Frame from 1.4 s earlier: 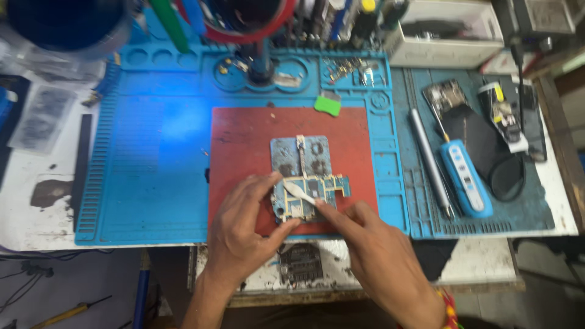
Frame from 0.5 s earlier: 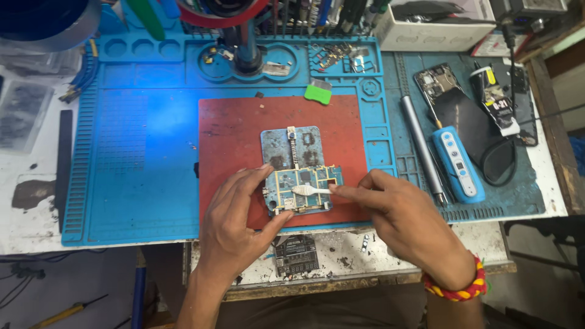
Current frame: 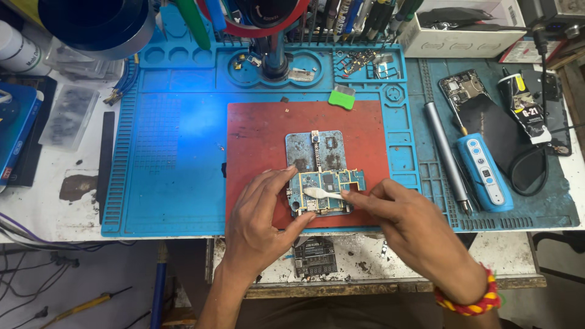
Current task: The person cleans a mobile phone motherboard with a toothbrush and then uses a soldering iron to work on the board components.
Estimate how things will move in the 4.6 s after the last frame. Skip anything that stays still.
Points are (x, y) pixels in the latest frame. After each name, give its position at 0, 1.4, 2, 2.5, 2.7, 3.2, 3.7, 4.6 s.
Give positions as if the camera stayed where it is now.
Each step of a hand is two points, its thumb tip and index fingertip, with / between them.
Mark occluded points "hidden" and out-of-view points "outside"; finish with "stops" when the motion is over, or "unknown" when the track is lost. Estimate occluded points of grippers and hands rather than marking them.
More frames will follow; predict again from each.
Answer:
white and orange toothbrush: (358, 199) (377, 197) (376, 201) (366, 204) (383, 202) (369, 202) (393, 200) (379, 197)
right hand: (383, 222)/(346, 194) (401, 215)/(362, 189) (389, 215)/(360, 191) (384, 219)/(352, 199) (398, 217)/(367, 193) (367, 203)/(374, 201) (387, 199)/(400, 199) (374, 197)/(379, 194)

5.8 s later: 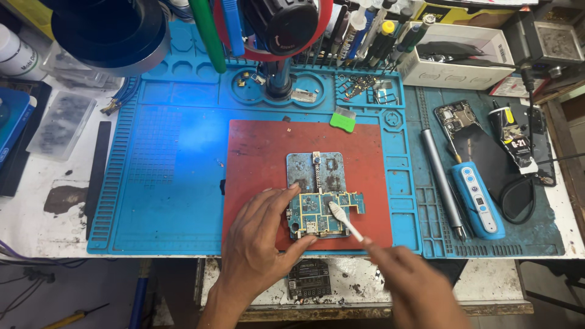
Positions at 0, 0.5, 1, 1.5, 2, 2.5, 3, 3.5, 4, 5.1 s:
white and orange toothbrush: (366, 243) (337, 248) (338, 234) (338, 242) (340, 233) (342, 240) (338, 227) (384, 238) (366, 218) (397, 173)
right hand: (397, 280)/(366, 237) (342, 292)/(336, 237) (345, 279)/(343, 227) (344, 286)/(341, 227) (344, 277)/(345, 224) (346, 286)/(344, 229) (343, 263)/(341, 219) (384, 264)/(386, 226) (366, 249)/(371, 211) (514, 124)/(520, 112)

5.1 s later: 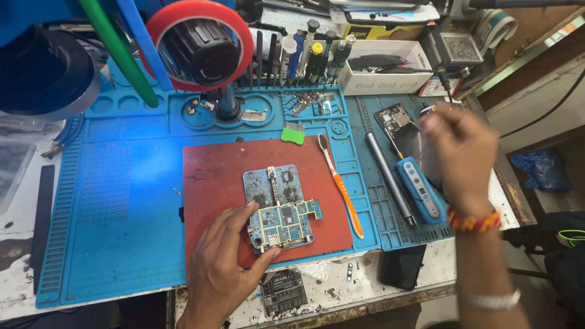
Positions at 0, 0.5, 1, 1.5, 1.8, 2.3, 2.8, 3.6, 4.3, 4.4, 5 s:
dark gray corded soldering iron: (503, 3) (496, 3) (449, 116) (355, 225) (346, 233) (340, 240) (335, 241) (336, 240) (342, 243) stops
right hand: (431, 123)/(434, 113) (485, 2)/(485, 2) (458, 119)/(469, 115) (331, 228)/(327, 212) (319, 233)/(320, 221) (309, 247)/(309, 232) (311, 249)/(307, 239) stops

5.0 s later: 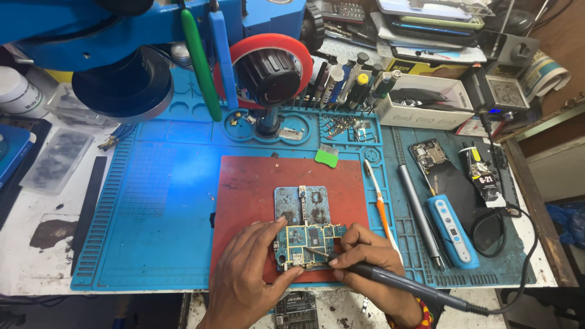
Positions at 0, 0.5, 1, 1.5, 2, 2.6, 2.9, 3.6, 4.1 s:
right hand: (334, 275)/(335, 266) (336, 272)/(337, 265) (334, 271)/(335, 260) (338, 257)/(342, 249) stops

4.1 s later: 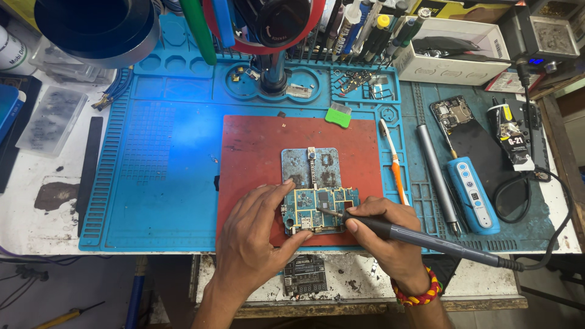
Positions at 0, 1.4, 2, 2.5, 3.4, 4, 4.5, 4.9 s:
dark gray corded soldering iron: (406, 235) (406, 234) (405, 235) (404, 234) (406, 233) (403, 233) (419, 225) (404, 241)
right hand: (348, 222)/(352, 213) (348, 222)/(352, 214) (347, 223)/(351, 213) (348, 224)/(350, 212) (347, 222)/(349, 212) (346, 224)/(348, 214) (365, 215)/(366, 203) (348, 235)/(348, 223)

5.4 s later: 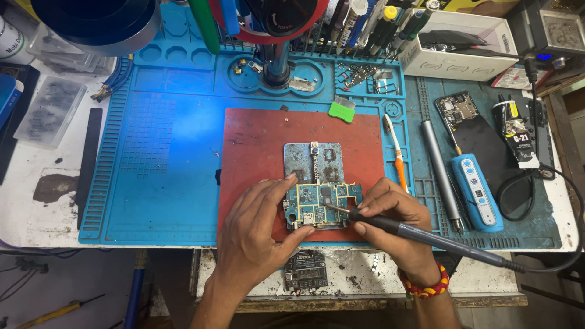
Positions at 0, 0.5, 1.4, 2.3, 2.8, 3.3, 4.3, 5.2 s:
dark gray corded soldering iron: (413, 233) (409, 229) (409, 229) (409, 229) (409, 229) (409, 229) (411, 227) (402, 228)
right hand: (357, 226)/(364, 216) (353, 228)/(360, 217) (353, 227)/(360, 217) (354, 227)/(359, 216) (354, 227)/(359, 216) (354, 225)/(360, 216) (356, 223)/(362, 214) (349, 219)/(354, 205)

